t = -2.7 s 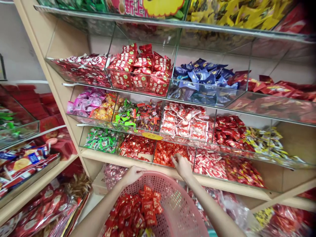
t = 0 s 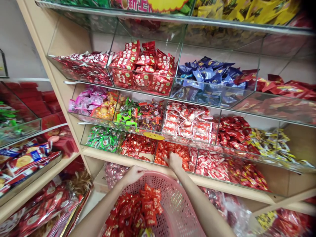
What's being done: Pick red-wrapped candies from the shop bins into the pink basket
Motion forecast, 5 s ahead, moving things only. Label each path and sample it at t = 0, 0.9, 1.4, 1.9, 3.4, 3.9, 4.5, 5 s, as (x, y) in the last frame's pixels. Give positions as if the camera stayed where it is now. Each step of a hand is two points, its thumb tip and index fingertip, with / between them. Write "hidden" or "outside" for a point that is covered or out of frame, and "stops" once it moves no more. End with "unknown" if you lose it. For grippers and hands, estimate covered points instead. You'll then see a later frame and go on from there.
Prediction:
pink plastic basket: (151, 212) (147, 227) (149, 223) (152, 218) (149, 219) (151, 213) (152, 209) (152, 210)
red-wrapped candy: (167, 157) (155, 193) (153, 194) hidden hidden hidden hidden hidden
red-wrapped candy: hidden hidden hidden (178, 157) (153, 186) hidden hidden hidden
right hand: (165, 158)/(169, 157) (157, 203)/(157, 200) (155, 200)/(154, 197) (179, 161)/(176, 159) (155, 191)/(153, 187) (161, 175)/(159, 174) (180, 154)/(184, 146) (181, 154)/(183, 147)

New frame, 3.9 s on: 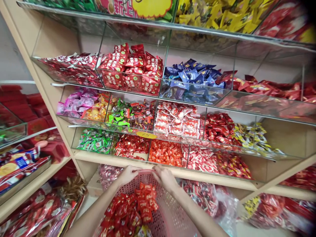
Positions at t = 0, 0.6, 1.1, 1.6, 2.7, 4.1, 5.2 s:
pink plastic basket: (146, 211) (147, 207) (147, 207) (148, 207) (146, 221) (145, 216) (147, 218)
red-wrapped candy: hidden hidden (173, 150) (173, 161) (158, 195) (151, 190) hidden
right hand: (155, 172)/(153, 172) (173, 151)/(177, 143) (174, 151)/(176, 145) (171, 162)/(171, 153) (157, 198)/(159, 183) (152, 194)/(149, 180) (174, 161)/(174, 155)

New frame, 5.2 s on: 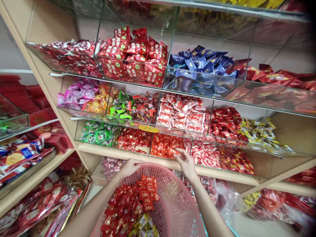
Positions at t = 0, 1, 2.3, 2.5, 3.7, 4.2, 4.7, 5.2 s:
pink plastic basket: (148, 207) (147, 213) (146, 211) (149, 209) (145, 217) (147, 213) (148, 204) (148, 206)
red-wrapped candy: (174, 152) (151, 176) hidden hidden hidden hidden hidden hidden
right hand: (176, 154)/(176, 149) (151, 178)/(148, 174) (146, 173)/(143, 170) (165, 153)/(163, 151) (149, 193)/(146, 189) (145, 193)/(144, 188) (167, 152)/(172, 152) (169, 152)/(175, 151)

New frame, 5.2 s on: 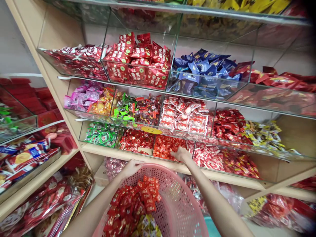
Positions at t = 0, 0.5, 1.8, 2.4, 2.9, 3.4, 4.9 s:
pink plastic basket: (150, 208) (148, 214) (152, 205) (150, 212) (148, 215) (149, 207) (151, 202)
red-wrapped candy: (173, 151) (154, 187) hidden hidden hidden hidden hidden
red-wrapped candy: hidden hidden (167, 153) (160, 170) (164, 195) (163, 192) hidden
right hand: (172, 153)/(178, 153) (154, 192)/(154, 187) (164, 157)/(163, 154) (163, 172)/(162, 169) (170, 197)/(167, 192) (167, 193)/(164, 189) (176, 150)/(176, 149)

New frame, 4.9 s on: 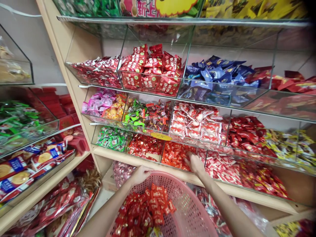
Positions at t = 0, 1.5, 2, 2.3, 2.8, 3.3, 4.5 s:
pink plastic basket: (160, 212) (160, 217) (157, 221) (158, 219) (158, 213) (160, 210) (157, 223)
red-wrapped candy: (188, 158) hidden (173, 207) (171, 204) (171, 200) hidden hidden
red-wrapped candy: hidden hidden hidden hidden hidden (183, 156) (176, 191)

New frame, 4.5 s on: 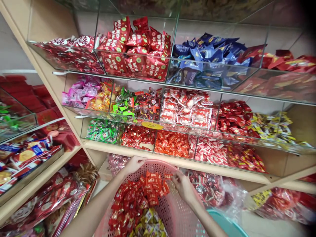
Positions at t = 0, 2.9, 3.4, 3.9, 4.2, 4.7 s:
pink plastic basket: (151, 205) (152, 212) (153, 203) (153, 202) (153, 203) (153, 208)
red-wrapped candy: (168, 176) (165, 185) hidden hidden hidden hidden
right hand: (174, 175)/(171, 178) (168, 190)/(165, 182) (176, 148)/(176, 145) (173, 141)/(175, 144) (172, 144)/(175, 144) (171, 145)/(174, 146)

